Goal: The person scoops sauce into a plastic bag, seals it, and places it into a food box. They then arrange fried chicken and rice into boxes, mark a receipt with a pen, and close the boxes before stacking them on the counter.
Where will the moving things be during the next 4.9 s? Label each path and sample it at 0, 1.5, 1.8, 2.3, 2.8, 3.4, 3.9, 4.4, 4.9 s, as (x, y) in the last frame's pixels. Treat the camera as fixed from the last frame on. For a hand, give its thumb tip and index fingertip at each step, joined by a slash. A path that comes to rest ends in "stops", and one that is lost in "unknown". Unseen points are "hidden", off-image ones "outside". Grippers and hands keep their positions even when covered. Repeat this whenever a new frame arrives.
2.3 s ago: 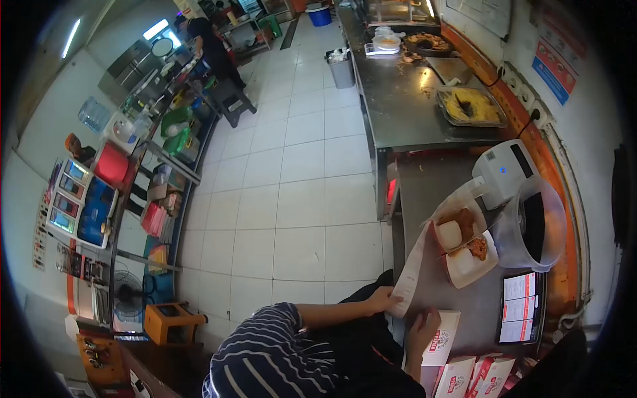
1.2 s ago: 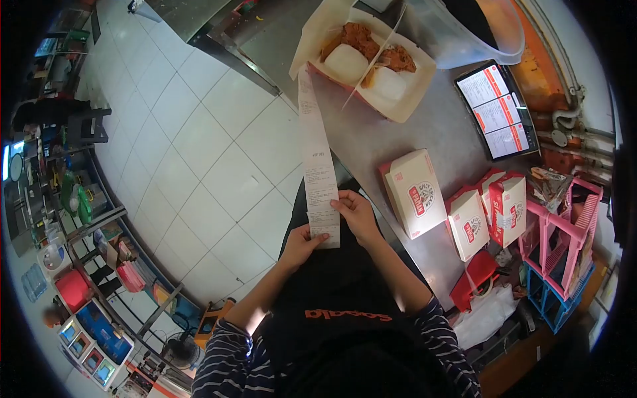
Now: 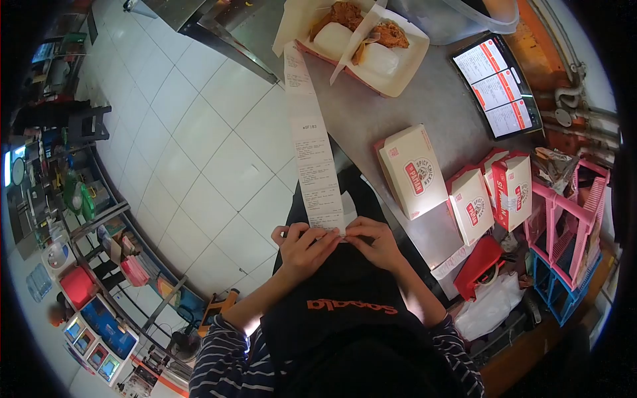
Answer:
long printed label strip: (312, 144) hidden hidden hidden hidden hidden (286, 26) (266, 107) (244, 131)
small white label: hidden (397, 205) (394, 189) (400, 187) (399, 187) (408, 185) stops
left hand: (335, 240)/(334, 232) (394, 187)/(414, 185) (397, 178)/(417, 184) (392, 176)/(406, 183) (392, 177)/(401, 178) (301, 90)/(284, 88) (259, 64)/(246, 57) (262, 193)/(261, 188) (236, 217)/(228, 210)
right hand: (348, 239)/(345, 234) (402, 211)/(394, 211) (402, 189)/(392, 197) (394, 195)/(391, 197) (393, 185)/(388, 191) (399, 190)/(388, 190) (371, 214)/(365, 216) (275, 170)/(277, 164) (256, 210)/(258, 209)

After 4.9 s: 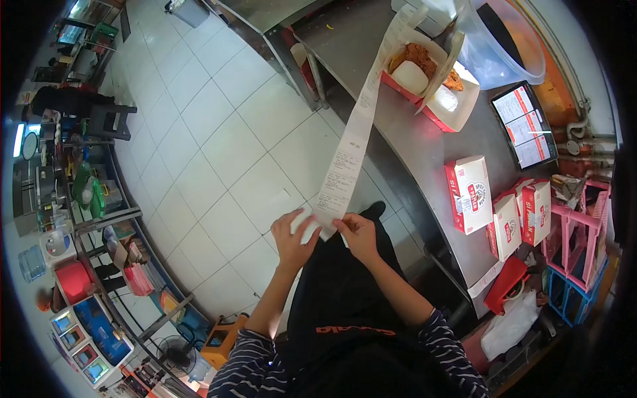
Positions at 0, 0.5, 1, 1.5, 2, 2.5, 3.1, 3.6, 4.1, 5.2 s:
long printed label strip: (355, 139) (362, 120) (408, 21) stops
cream and red chicken box: (469, 194) (469, 194) (469, 194) (469, 194) (469, 194) (461, 191) (451, 188) (450, 192) (462, 199) (462, 199)
cream and red chicken box: (506, 227) (506, 227) (506, 227) (506, 227) (506, 227) (518, 231) (529, 225) (512, 214) (521, 211) (521, 211)
small white label: hidden hidden (465, 239) (488, 266) (492, 244) (507, 240) hidden hidden (517, 218) (517, 218)
left hand: (319, 226)/(314, 217) (331, 219)/(331, 216) (462, 257)/(468, 258) (493, 238)/(510, 239) (502, 239)/(515, 237) (486, 222)/(502, 206) (471, 208)/(486, 169) (456, 91)/(442, 63) (423, 48)/(418, 18) (422, 45)/(426, 27)
right hand: (335, 222)/(335, 221) (342, 225)/(341, 222) (472, 246)/(471, 241) (494, 270)/(490, 271) (499, 245)/(494, 250) (499, 246)/(514, 239) (510, 241)/(538, 217) (483, 225)/(494, 205) (489, 209)/(502, 195) (528, 51)/(528, 44)

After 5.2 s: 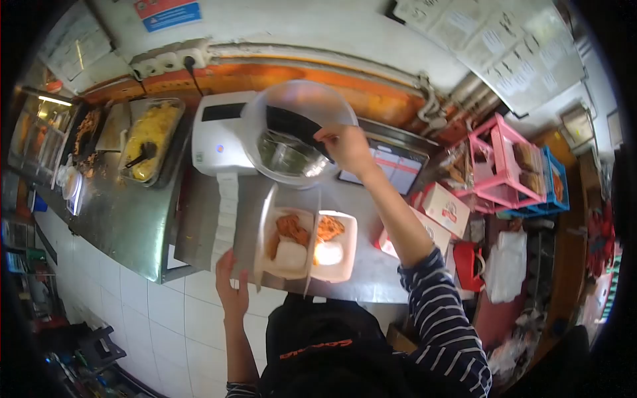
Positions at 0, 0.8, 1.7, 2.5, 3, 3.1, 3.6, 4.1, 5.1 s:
box of fried chicken and rice: (333, 246) (333, 246) (333, 246) (333, 246) (333, 246) (333, 246) (333, 246) (333, 246) (350, 293)
clear bag of green sauce: (291, 159) (307, 169) hidden (353, 260) (353, 260) (353, 260) (353, 260) (353, 260) (342, 292)
black pen: hidden hidden (481, 246) (462, 292) (466, 295) (464, 297) (468, 295) (469, 295) hidden
left hand: (242, 269)/(233, 251) (269, 238)/(251, 213) (435, 303)/(438, 293) (439, 309)/(444, 297) (439, 308)/(444, 298) (439, 309)/(444, 298) (438, 311)/(443, 299) (439, 310)/(444, 299) (328, 293)/(340, 276)
right hand: (322, 144)/(317, 135) (300, 170)/(302, 164) (479, 250)/(481, 243) (461, 290)/(461, 289) (465, 293)/(465, 293) (462, 295)/(463, 295) (466, 291)/(467, 292) (467, 291)/(468, 293) (390, 268)/(389, 257)

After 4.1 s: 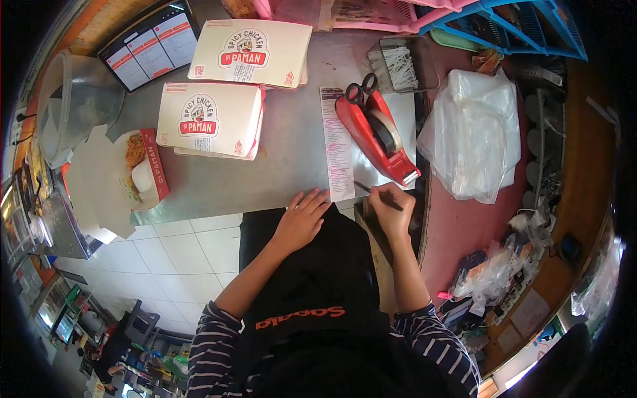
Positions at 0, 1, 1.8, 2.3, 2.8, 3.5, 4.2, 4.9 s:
box of fried chicken and rice: (141, 170) (172, 217) (193, 196) (193, 195) (196, 195) (193, 190) (191, 191) (182, 196)
clear bag of green sauce: (131, 189) (139, 228) hidden hidden hidden hidden hidden hidden
left hand: (321, 221)/(328, 202) (127, 232)/(126, 213) (157, 212)/(154, 196) (158, 210)/(154, 193) (156, 206)/(161, 196) (150, 182)/(158, 172) (157, 173)/(156, 161) (177, 223)/(178, 191)
right hand: (373, 188)/(376, 191) (169, 184)/(157, 172) (223, 208)/(219, 187) (225, 201)/(225, 185) (223, 206)/(228, 186) (203, 186)/(225, 186) (211, 188)/(233, 168) (205, 225)/(179, 191)

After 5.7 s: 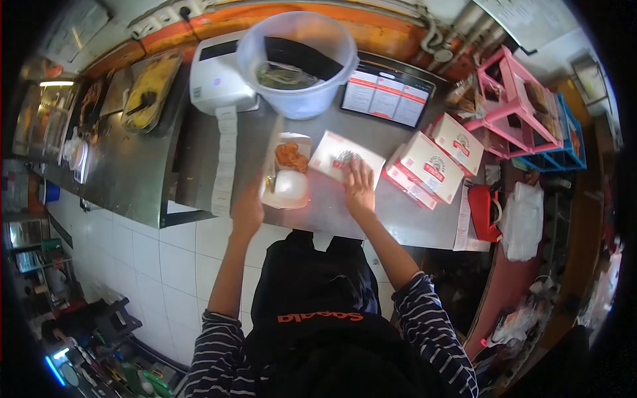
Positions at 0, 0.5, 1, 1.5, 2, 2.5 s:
box of fried chicken and rice: (346, 161) (348, 142) stops
box of fried chicken and rice: (287, 171) (289, 198) (304, 201) stops
left hand: (256, 198)/(260, 173) (252, 204)/(247, 184) (273, 207)/(271, 190) (272, 185)/(274, 187) (286, 191)/(274, 166) (288, 215)/(300, 197)
right hand: (347, 184)/(348, 164) (334, 189)/(330, 178) (341, 209)/(339, 194) (322, 189)/(332, 195) (319, 199)/(340, 181) (319, 224)/(310, 205)

